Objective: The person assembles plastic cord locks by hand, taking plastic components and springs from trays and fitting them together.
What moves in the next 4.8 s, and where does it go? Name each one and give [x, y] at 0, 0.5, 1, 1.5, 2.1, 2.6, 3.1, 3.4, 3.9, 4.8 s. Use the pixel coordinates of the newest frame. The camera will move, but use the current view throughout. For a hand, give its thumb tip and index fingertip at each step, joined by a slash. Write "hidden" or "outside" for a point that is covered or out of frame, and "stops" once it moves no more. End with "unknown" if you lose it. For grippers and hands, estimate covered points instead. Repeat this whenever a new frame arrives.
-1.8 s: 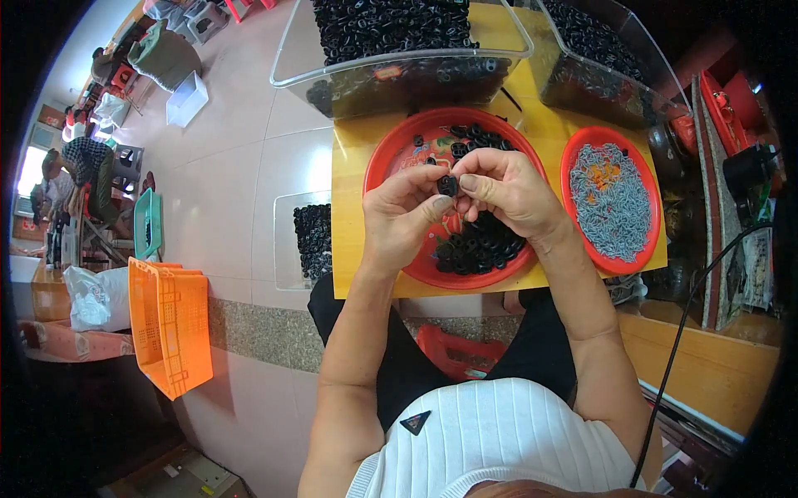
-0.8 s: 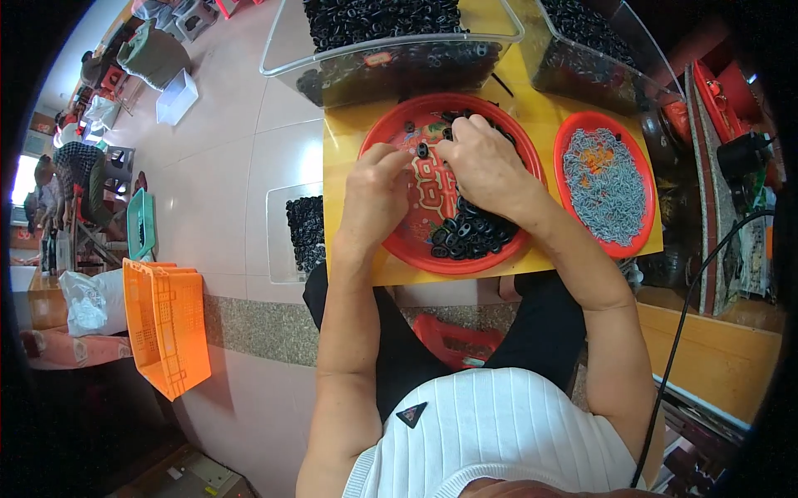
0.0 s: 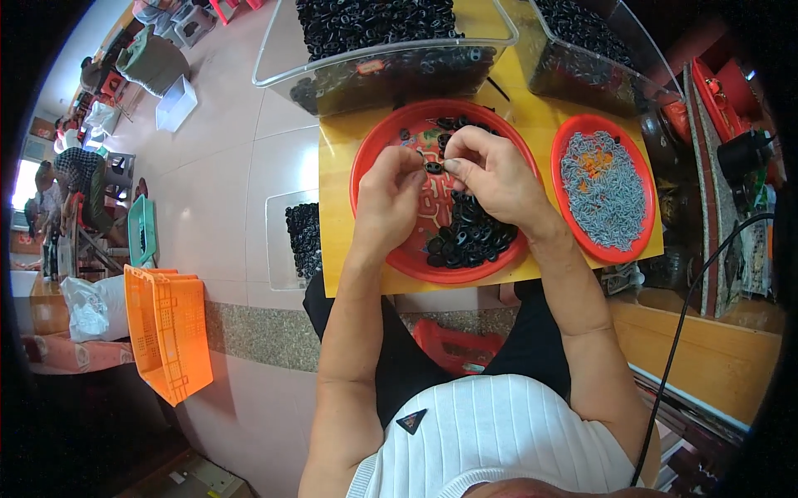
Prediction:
black cord lock plunger: [434, 167] [430, 171] [433, 167] [432, 174] [436, 176] [439, 176] [462, 153] [459, 155] [453, 162] [451, 174]
black oval cord lock body: [417, 158] [417, 158] [417, 158] [417, 158] [417, 158] [417, 158] [417, 157] [425, 164] [440, 178] [429, 184]
left hand: [424, 178]/[423, 168] [421, 172]/[422, 158] [412, 171]/[411, 165] [414, 176]/[411, 169] [425, 181]/[425, 173] [428, 182]/[429, 173] [411, 161]/[415, 145] [410, 163]/[409, 149] [440, 184]/[442, 166] [433, 193]/[431, 162]
right hand: [450, 162]/[453, 162] [439, 176]/[436, 164] [447, 162]/[438, 157] [441, 176]/[435, 175] [440, 181]/[438, 178] [443, 175]/[442, 177] [468, 145]/[467, 148] [467, 147]/[464, 148] [462, 156]/[457, 157] [457, 170]/[454, 168]

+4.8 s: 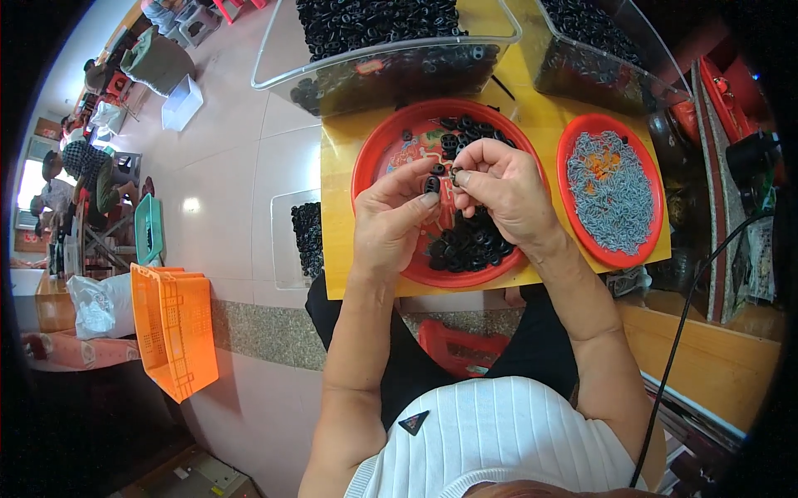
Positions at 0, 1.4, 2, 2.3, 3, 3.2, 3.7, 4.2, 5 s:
left hand: [436, 195]/[433, 163] [430, 188]/[430, 173] [432, 199]/[435, 175] [429, 193]/[431, 171] [435, 198]/[433, 168] [438, 202]/[438, 171] [441, 205]/[439, 174] stops
right hand: [460, 172]/[457, 170] [459, 171]/[452, 162] [465, 172]/[456, 165] [469, 164]/[466, 166] [458, 181]/[455, 183] [457, 181]/[456, 184] [457, 188]/[455, 188] [452, 190]/[451, 190] [449, 190]/[453, 194]

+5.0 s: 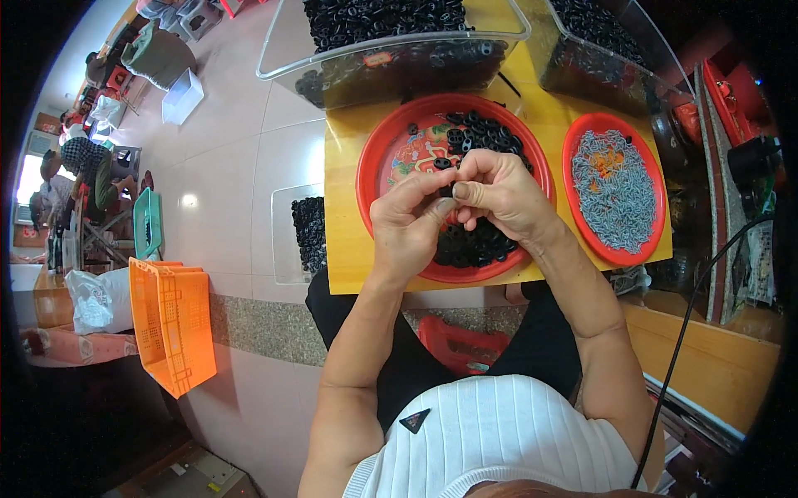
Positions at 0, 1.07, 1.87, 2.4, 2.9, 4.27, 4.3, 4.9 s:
black oval cord lock body: [448, 190] [600, 30] hidden hidden hidden hidden hidden hidden
left hand: [450, 202]/[449, 172] [393, 171]/[379, 146] [358, 160]/[352, 146] [368, 180]/[374, 167] [387, 186]/[376, 174] [386, 193]/[384, 184] [387, 193]/[383, 183] [429, 157]/[432, 148]
right hand: [457, 185]/[460, 189] [596, 47]/[585, 50] [462, 148]/[448, 140] [472, 157]/[474, 149] [458, 157]/[454, 153] [465, 156]/[462, 159] stops

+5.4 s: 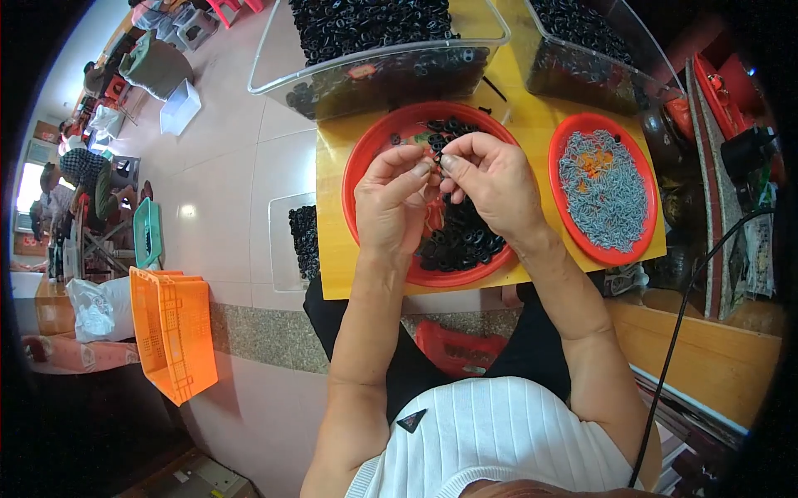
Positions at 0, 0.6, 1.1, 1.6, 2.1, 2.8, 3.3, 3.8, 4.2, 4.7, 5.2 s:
black cord lock plunger: [439, 163] [436, 164] [434, 163] [444, 157] [467, 140] [454, 151] [447, 158] [442, 160] [446, 159] [440, 166] [438, 168]
left hand: [422, 167]/[416, 149] [425, 169]/[418, 152] [426, 170]/[419, 159] [422, 162]/[420, 147] [413, 174]/[418, 156] [429, 181]/[436, 159] [428, 179]/[430, 162] [426, 179]/[419, 156] [412, 179]/[409, 153] [420, 182]/[420, 156] [425, 184]/[422, 157]
right hand: [448, 157]/[441, 158] [444, 161]/[442, 163] [442, 163]/[439, 165] [453, 152]/[447, 155] [472, 139]/[469, 142] [464, 147]/[458, 147] [457, 151]/[451, 150] [451, 154]/[445, 154] [452, 155]/[449, 156] [445, 163]/[446, 162] [444, 167]/[442, 168]

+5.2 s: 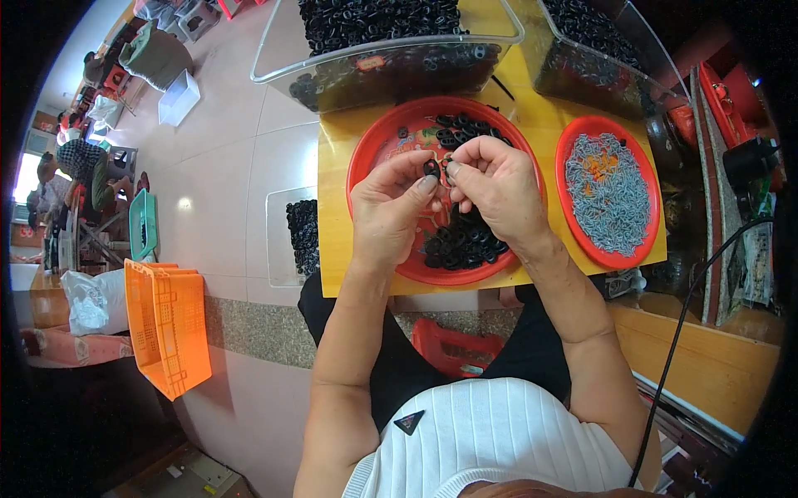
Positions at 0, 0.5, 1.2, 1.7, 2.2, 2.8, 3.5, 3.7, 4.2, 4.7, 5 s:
black oval cord lock body: [431, 169] [434, 174] [443, 182] [428, 174] [431, 173] [434, 175] [440, 177] [439, 176] [435, 173] [440, 182] [445, 190]
black cord lock plunger: [446, 164] [443, 167] [448, 171] [452, 174] [465, 151] [456, 166] [450, 174] [448, 173] [444, 172] hidden hidden
left hand: [433, 181]/[431, 153] [434, 183]/[431, 156] [440, 192]/[439, 166] [431, 183]/[429, 160] [431, 182]/[430, 157] [434, 183]/[433, 157] [440, 187]/[438, 161] [439, 187]/[436, 160] [438, 187]/[434, 159] [438, 194]/[434, 164] [444, 204]/[442, 175]
right hand: [453, 164]/[451, 165] [452, 168]/[448, 167] [459, 180]/[455, 175] [461, 167]/[457, 158] [470, 147]/[470, 155] [464, 162]/[459, 164] [453, 170]/[449, 171] [454, 169]/[449, 171] [451, 168]/[446, 172] [456, 177]/[447, 177] [457, 188]/[453, 183]

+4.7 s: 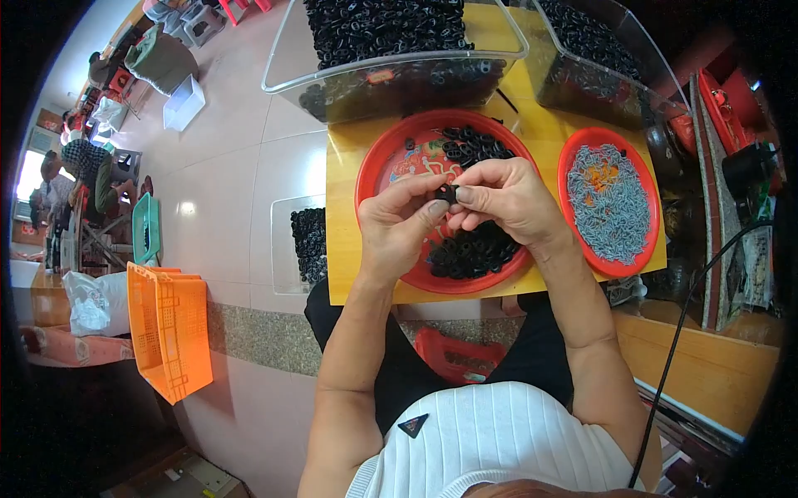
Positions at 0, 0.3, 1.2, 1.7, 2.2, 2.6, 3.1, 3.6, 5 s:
left hand: [444, 205]/[441, 177] [450, 216]/[449, 188] [451, 207]/[451, 174] [492, 264]/[497, 228] [448, 277]/[447, 264] [442, 275]/[441, 263] [447, 280]/[442, 265] [444, 293]/[442, 277] [434, 206]/[431, 198]
right hand: [462, 189]/[453, 190] [462, 200]/[458, 196] [466, 188]/[458, 185] [615, 64]/[619, 60] [587, 186]/[581, 170] [604, 172]/[602, 164] [437, 175]/[430, 167] [495, 169]/[491, 161] [483, 215]/[479, 204]

